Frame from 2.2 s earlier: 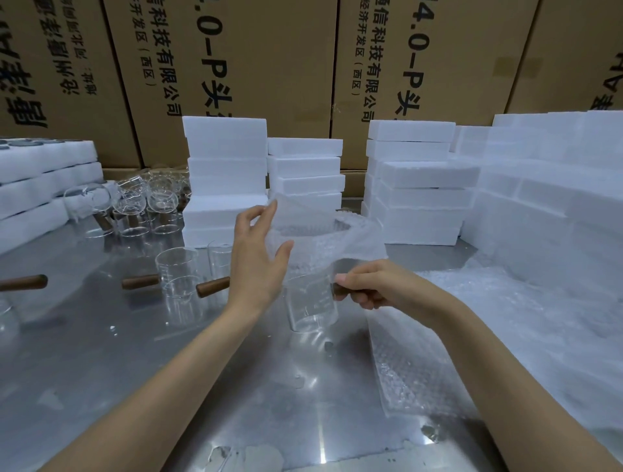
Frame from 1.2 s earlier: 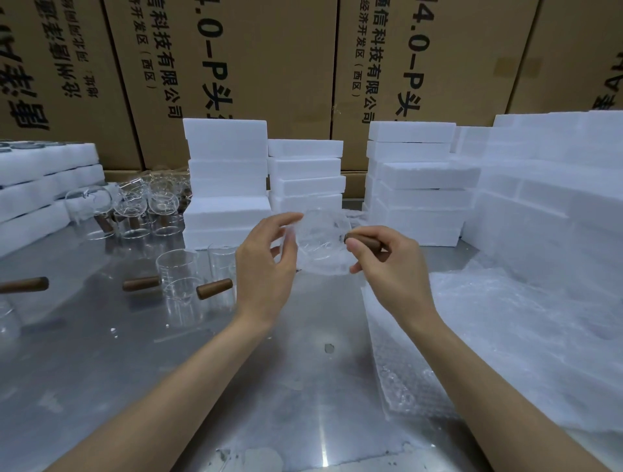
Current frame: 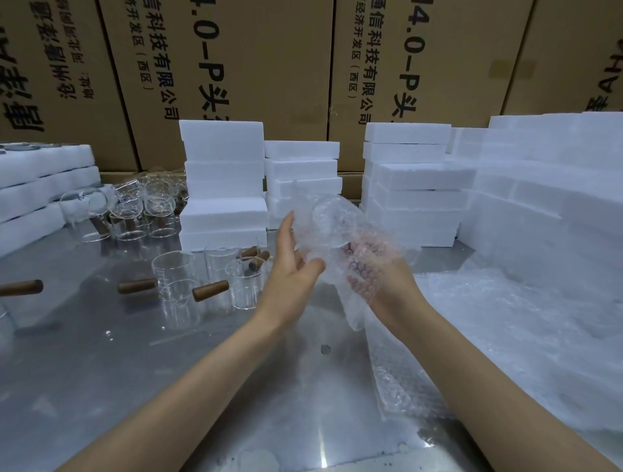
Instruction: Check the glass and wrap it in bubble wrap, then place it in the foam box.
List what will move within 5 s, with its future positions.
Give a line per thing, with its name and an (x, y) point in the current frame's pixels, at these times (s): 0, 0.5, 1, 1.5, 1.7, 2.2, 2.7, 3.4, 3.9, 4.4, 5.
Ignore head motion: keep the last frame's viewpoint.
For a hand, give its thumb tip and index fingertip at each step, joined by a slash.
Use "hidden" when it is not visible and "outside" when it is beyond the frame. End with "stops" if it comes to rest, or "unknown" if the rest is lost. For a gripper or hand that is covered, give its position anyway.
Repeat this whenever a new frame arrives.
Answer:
glass cup with wooden handle: (329, 226) (329, 243) (327, 248) (328, 261) (331, 262) (318, 269) (310, 257) (325, 295) (322, 295) (319, 299) (319, 299)
bubble wrap bag: (343, 248) (351, 258) (354, 258) (355, 264) (355, 266) (333, 260) (320, 231) (335, 264) (316, 271) (315, 282) (319, 293)
left hand: (320, 255)/(296, 205) (318, 272)/(323, 211) (325, 264)/(316, 194) (314, 282)/(316, 234) (325, 286)/(319, 231) (336, 273)/(309, 217) (310, 237)/(302, 231) (346, 300)/(338, 274) (333, 286)/(339, 265) (338, 292)/(342, 269) (323, 266)/(311, 282)
right hand: (345, 242)/(336, 236) (355, 247)/(350, 250) (356, 254)/(355, 253) (360, 258)/(350, 248) (356, 255)/(355, 252) (349, 240)/(338, 244) (356, 227)/(343, 239) (364, 234)/(359, 240) (337, 257)/(324, 262) (339, 266)/(327, 261) (340, 285)/(309, 287)

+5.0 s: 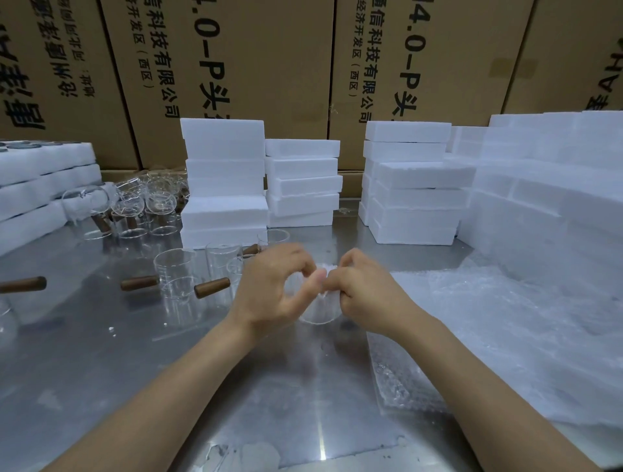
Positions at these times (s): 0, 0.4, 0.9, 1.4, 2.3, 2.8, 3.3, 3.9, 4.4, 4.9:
white foam box lid: (225, 211) (225, 211) (225, 211) (225, 211) (223, 211) (227, 200) (297, 159) (352, 237) stops
white foam box base: (225, 238) (225, 238) (225, 238) (225, 238) (222, 237) (226, 228) (285, 186) (346, 260) (338, 254) (338, 254)
left hand: (324, 263)/(312, 279) (346, 291)/(316, 302) (312, 269)/(302, 288) (250, 177)/(265, 209) (194, 210)/(185, 220) (196, 203)/(188, 212) (257, 150)/(257, 165) (326, 232)/(306, 247) (328, 219)/(296, 222) (334, 247)/(315, 221)
right hand: (341, 283)/(310, 284) (352, 269)/(320, 261) (335, 293)/(314, 293) (349, 263)/(304, 270) (261, 212)/(264, 217) (267, 205)/(272, 210) (342, 177)/(341, 184) (390, 241)/(397, 251) (404, 224)/(408, 223) (347, 290)/(341, 280)

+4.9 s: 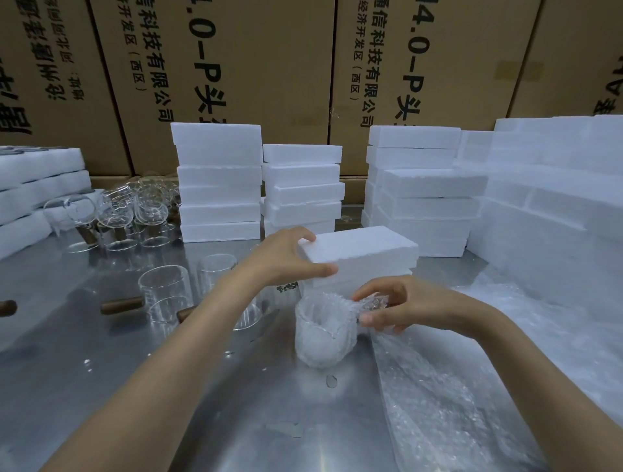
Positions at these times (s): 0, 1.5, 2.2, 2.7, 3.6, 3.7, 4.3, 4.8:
glass cup with wooden handle: (326, 329) (329, 257) hidden hidden hidden hidden hidden hidden
bubble wrap bag: (328, 326) (329, 255) hidden hidden hidden hidden hidden hidden
white foam box lid: (358, 251) (336, 173) (343, 241) (351, 250) (360, 239) (377, 214) (444, 125) (441, 140)
white foam box base: (352, 283) (352, 283) (352, 283) (352, 283) (364, 270) (384, 246) (446, 149) (439, 163)
left hand: (338, 264)/(317, 234) (310, 200)/(306, 202) (329, 261)/(312, 223) (329, 269)/(310, 230) (337, 237)/(317, 266) (345, 206)/(331, 236) (401, 113)/(404, 135) (398, 137)/(404, 155)
right hand: (355, 317)/(347, 303) (351, 245)/(348, 248) (395, 230)/(386, 224) (382, 239)/(387, 235) (396, 230)/(409, 227) (413, 205)/(426, 200) (477, 111)/(490, 117) (471, 122)/(478, 130)

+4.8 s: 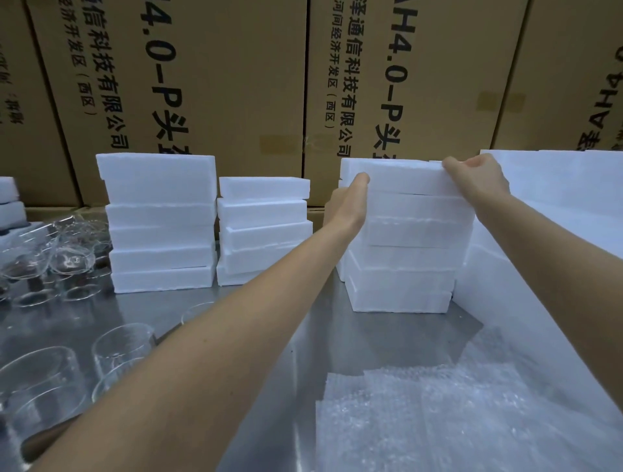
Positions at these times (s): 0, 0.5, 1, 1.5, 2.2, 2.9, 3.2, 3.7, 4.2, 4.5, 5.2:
glass cup with wooden handle: hidden hidden (209, 326) (218, 314) (234, 388) (222, 389) (206, 387) (195, 398) (238, 392) (244, 390) (236, 387)
left hand: (365, 176)/(374, 196) (329, 210)/(333, 237) (230, 343)/(222, 308) (237, 324)/(222, 273) (233, 408)/(225, 318) (249, 407)/(222, 336) (255, 406)/(198, 339) (246, 379)/(219, 349) (212, 352)/(239, 343) (247, 414)/(247, 332) (266, 417)/(249, 343)
right hand: (450, 160)/(459, 167) (444, 129)/(471, 116) (253, 364)/(248, 358) (249, 378)/(236, 376) (252, 335)/(255, 347) (258, 329)/(237, 368) (263, 341)/(258, 418) (272, 342)/(246, 403) (304, 348)/(285, 407) (308, 357)/(290, 397) (300, 358)/(283, 400)

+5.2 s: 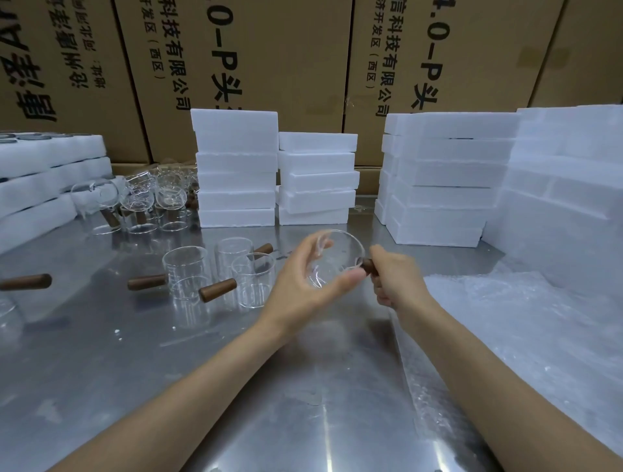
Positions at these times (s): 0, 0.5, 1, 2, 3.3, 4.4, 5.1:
glass cup with wooden handle: (336, 260) (328, 262) (328, 262) (345, 247) (323, 259) (328, 253) (324, 247)
left hand: (361, 272)/(338, 237) (345, 246)/(345, 246) (333, 238)/(329, 233) (331, 229)/(332, 223) (331, 241)/(326, 233) (361, 279)/(325, 208) (332, 258)/(319, 215)
right hand: (370, 255)/(363, 275) (360, 237)/(356, 283) (363, 250)/(358, 291) (352, 267)/(355, 286) (361, 239)/(349, 277) (325, 258)/(354, 232) (323, 261)/(336, 238)

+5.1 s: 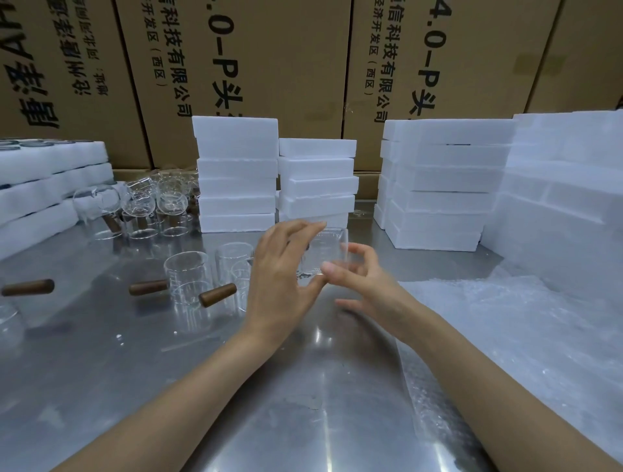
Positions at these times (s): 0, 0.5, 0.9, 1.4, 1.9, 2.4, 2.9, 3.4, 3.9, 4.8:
glass cup with wooden handle: (324, 252) (332, 252) (335, 255) (324, 252) (327, 246) (325, 256) (335, 280) stops
bubble wrap bag: hidden hidden hidden hidden (514, 348) (514, 348) (514, 348) (514, 348) (524, 322) (511, 265)
left hand: (332, 263)/(319, 221) (336, 274)/(313, 223) (333, 273)/(317, 214) (332, 270)/(315, 218) (336, 259)/(309, 216) (327, 266)/(318, 245) (341, 295)/(322, 267) (333, 262)/(313, 248) (308, 251)/(307, 250) (310, 253)/(312, 246)
right hand: (323, 266)/(336, 243) (335, 262)/(326, 253) (320, 261)/(342, 248) (328, 257)/(323, 247) (334, 253)/(329, 250) (370, 232)/(366, 242) (378, 255)/(380, 267) (432, 269)/(436, 254) (419, 282)/(412, 251) (409, 228)/(398, 224)

